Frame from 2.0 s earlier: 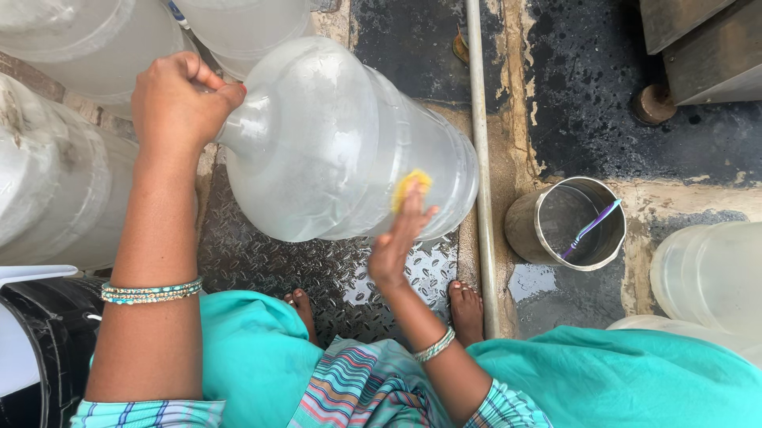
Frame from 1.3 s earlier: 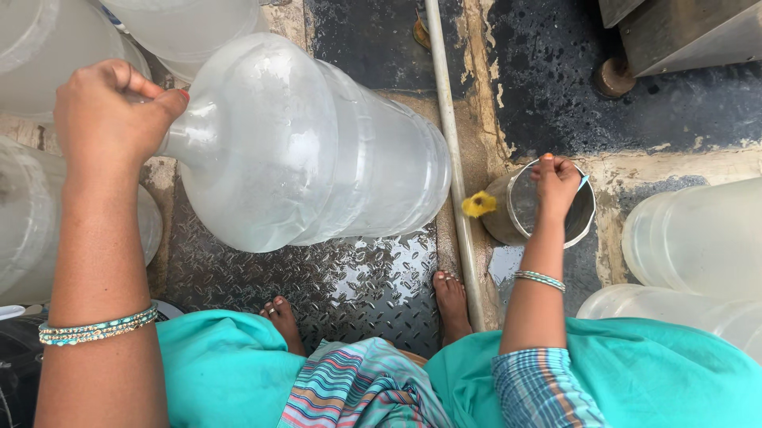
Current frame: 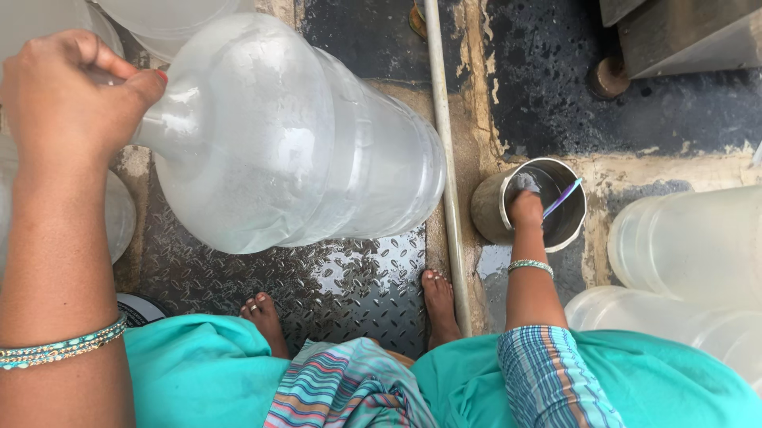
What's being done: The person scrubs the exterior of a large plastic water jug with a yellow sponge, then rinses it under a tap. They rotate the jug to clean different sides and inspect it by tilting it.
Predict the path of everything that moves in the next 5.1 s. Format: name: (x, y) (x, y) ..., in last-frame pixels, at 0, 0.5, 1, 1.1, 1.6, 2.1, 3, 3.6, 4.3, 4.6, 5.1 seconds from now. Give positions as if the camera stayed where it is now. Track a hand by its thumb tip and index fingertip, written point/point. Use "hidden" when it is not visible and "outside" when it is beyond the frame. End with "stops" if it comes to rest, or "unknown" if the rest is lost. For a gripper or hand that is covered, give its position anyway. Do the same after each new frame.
large translucent plastic water jug: (286, 137) (290, 135) (292, 144) (289, 147) (286, 149) (294, 141) (300, 127) (311, 152) (326, 153) (320, 158) (300, 138)
yellow sponge: hidden (550, 166) (586, 152) (549, 151) (457, 157) (340, 170) (444, 163) (450, 155) (349, 111) (344, 86) (338, 94)
left hand: (151, 83)/(125, 86) (157, 75)/(130, 77) (161, 84)/(140, 90) (162, 84)/(141, 91) (158, 87)/(140, 93) (158, 81)/(133, 87) (159, 81)/(130, 82) (168, 77)/(148, 84) (220, 109)/(159, 81) (222, 119)/(170, 88) (211, 94)/(170, 73)
right hand: (514, 199)/(525, 195) (570, 171)/(573, 164) (594, 148)/(607, 135) (558, 140)/(570, 124) (470, 141)/(464, 135) (331, 227)/(352, 184) (435, 186)/(445, 160) (458, 170)/(448, 151) (346, 189)/(351, 110) (326, 192)/(354, 101) (306, 197)/(327, 112)

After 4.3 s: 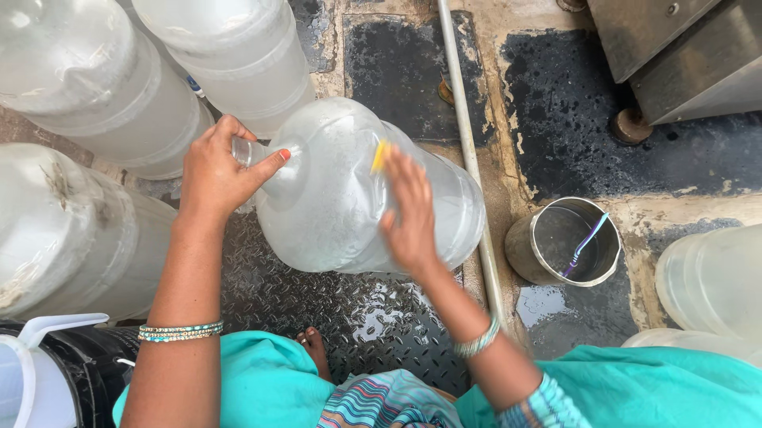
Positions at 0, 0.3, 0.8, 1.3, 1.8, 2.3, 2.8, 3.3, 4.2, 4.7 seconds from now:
large translucent plastic water jug: (363, 190) (360, 194) (345, 178) (337, 186) (345, 185) (355, 187) (363, 193) (365, 189) (360, 180) (364, 177)
yellow sponge: (381, 156) (377, 138) (373, 144) (332, 131) (334, 191) (416, 170) (462, 167) (484, 183) (428, 185) (378, 188)
left hand: (287, 161)/(246, 144) (289, 168)/(254, 148) (283, 150)/(256, 138) (284, 152)/(267, 144) (275, 159)/(264, 152) (267, 170)/(258, 162) (283, 176)/(267, 165) (279, 169)/(260, 163) (264, 159)/(247, 159) (269, 157)/(249, 156)
right hand: (381, 212)/(382, 156) (366, 215)/(385, 149) (350, 222)/(364, 158) (325, 197)/(319, 144) (313, 257)/(325, 189) (425, 222)/(430, 165) (477, 169)/(459, 158) (504, 176)/(483, 176) (517, 198)/(461, 204) (373, 262)/(380, 199)

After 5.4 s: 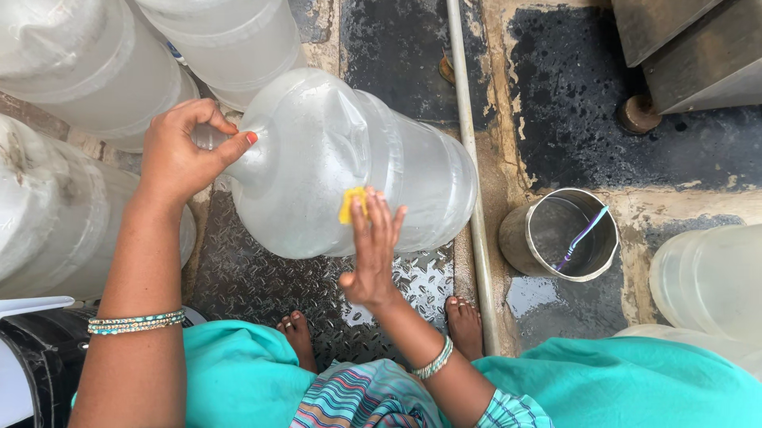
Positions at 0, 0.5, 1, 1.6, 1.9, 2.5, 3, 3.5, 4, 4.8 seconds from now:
large translucent plastic water jug: (345, 169) (340, 159) (339, 153) (338, 152) (331, 158) (328, 162) (334, 157) (342, 156) (337, 159) (312, 171)
yellow sponge: (354, 204) (403, 184) (454, 182) (427, 190) (373, 110) (384, 190) (396, 178) (466, 179) (458, 203) (368, 162)
left hand: (247, 142)/(223, 140) (241, 134)/(218, 134) (239, 130)/(217, 130) (252, 137)/(217, 125) (261, 141)/(233, 131) (252, 137)/(227, 130) (252, 136)/(225, 132) (260, 144)/(231, 138) (260, 145)/(233, 137) (250, 134)/(222, 124)
right hand: (359, 266)/(376, 206) (392, 255)/(405, 195) (433, 214)/(448, 179) (393, 244)/(419, 197) (388, 160)/(373, 109) (357, 239)/(380, 184) (388, 242)/(403, 183) (455, 198)/(469, 180) (437, 212)/(460, 200) (374, 204)/(381, 144)

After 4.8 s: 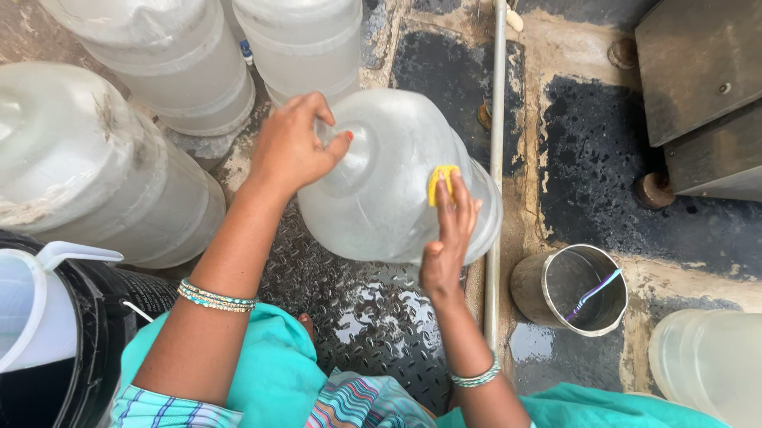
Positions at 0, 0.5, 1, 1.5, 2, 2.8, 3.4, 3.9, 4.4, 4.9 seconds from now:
large translucent plastic water jug: (393, 181) (381, 190) (379, 203) (377, 207) (378, 195) (378, 191) (397, 181) (400, 167) (393, 165) (390, 180)
yellow sponge: (443, 183) (374, 209) (424, 163) (440, 156) (454, 149) (388, 208) (396, 197) (457, 203) (457, 195) (456, 187)
left hand: (349, 139)/(327, 125) (353, 140)/(338, 129) (349, 129)/(337, 125) (371, 150)/(366, 129) (355, 140)/(339, 131) (294, 159)/(288, 149) (284, 157)/(279, 149) (295, 141)/(290, 134) (278, 133)/(275, 135) (296, 143)/(268, 141)
right hand: (446, 221)/(453, 170) (371, 273)/(371, 208) (396, 218)/(413, 160) (384, 140)/(377, 123) (432, 190)/(452, 147) (361, 264)/(395, 201) (398, 259)/(411, 198) (434, 250)/(458, 215) (510, 234)/(477, 223) (440, 229)/(450, 192)

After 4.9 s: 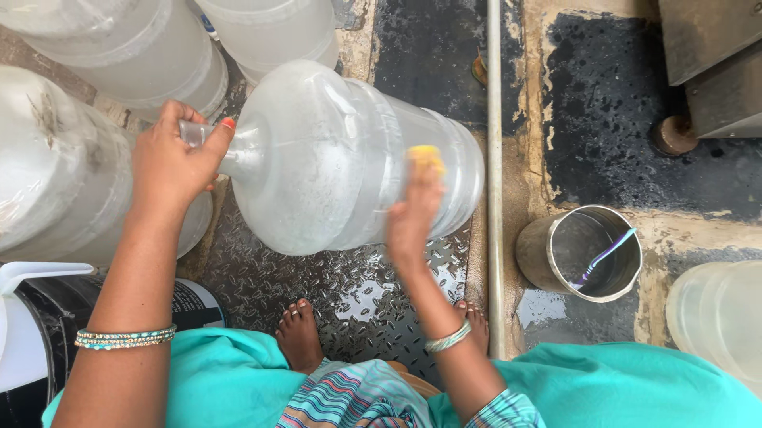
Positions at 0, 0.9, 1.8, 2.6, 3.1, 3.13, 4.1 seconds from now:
large translucent plastic water jug: (348, 160) (344, 150) (348, 171) (331, 160) (328, 160) (327, 160) (313, 172)
yellow sponge: (425, 160) (426, 200) (360, 175) (436, 190) (361, 204) (372, 174) (280, 150)
left hand: (231, 130)/(202, 130) (224, 120)/(211, 123) (236, 131)/(203, 135) (222, 122)/(194, 114) (232, 117)/(205, 110) (234, 119)/(209, 110) (231, 121)/(220, 119)
right hand: (408, 209)/(421, 166) (394, 229)/(432, 204) (361, 254)/(377, 189) (404, 217)/(436, 195) (333, 252)/(360, 188) (345, 234)/(372, 166) (271, 247)/(276, 161)

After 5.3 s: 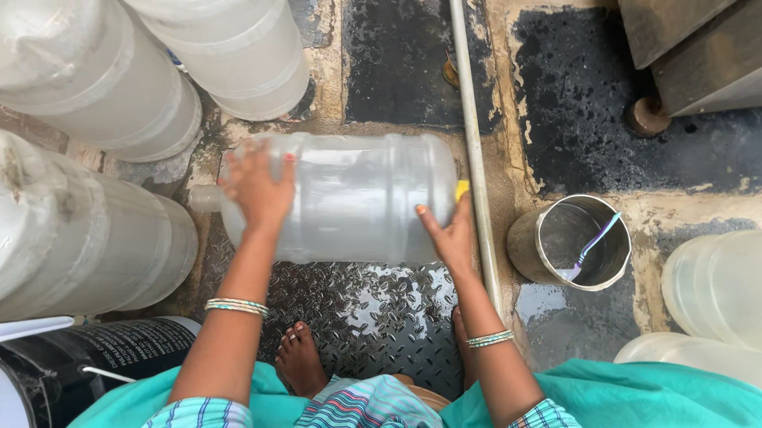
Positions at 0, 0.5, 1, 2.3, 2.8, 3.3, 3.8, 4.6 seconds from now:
large translucent plastic water jug: (333, 197) (307, 174) (313, 169) (301, 178) (301, 185) (307, 182) (307, 171) (311, 173)
yellow sponge: (462, 190) (421, 174) (421, 178) (564, 210) (567, 197) (418, 197) (416, 178) (412, 147)
left hand: (295, 167)/(271, 149) (382, 154)/(368, 128) (381, 149)/(370, 126) (377, 155)/(365, 131) (377, 167)/(365, 140) (376, 164)/(365, 137) (377, 152)/(366, 129) (380, 147)/(369, 124)
right hand: (416, 212)/(462, 190) (425, 203)/(424, 181) (451, 192)/(407, 187) (565, 208)/(562, 210) (570, 198)/(573, 192) (435, 208)/(420, 193) (438, 201)/(411, 206) (423, 184)/(409, 152)

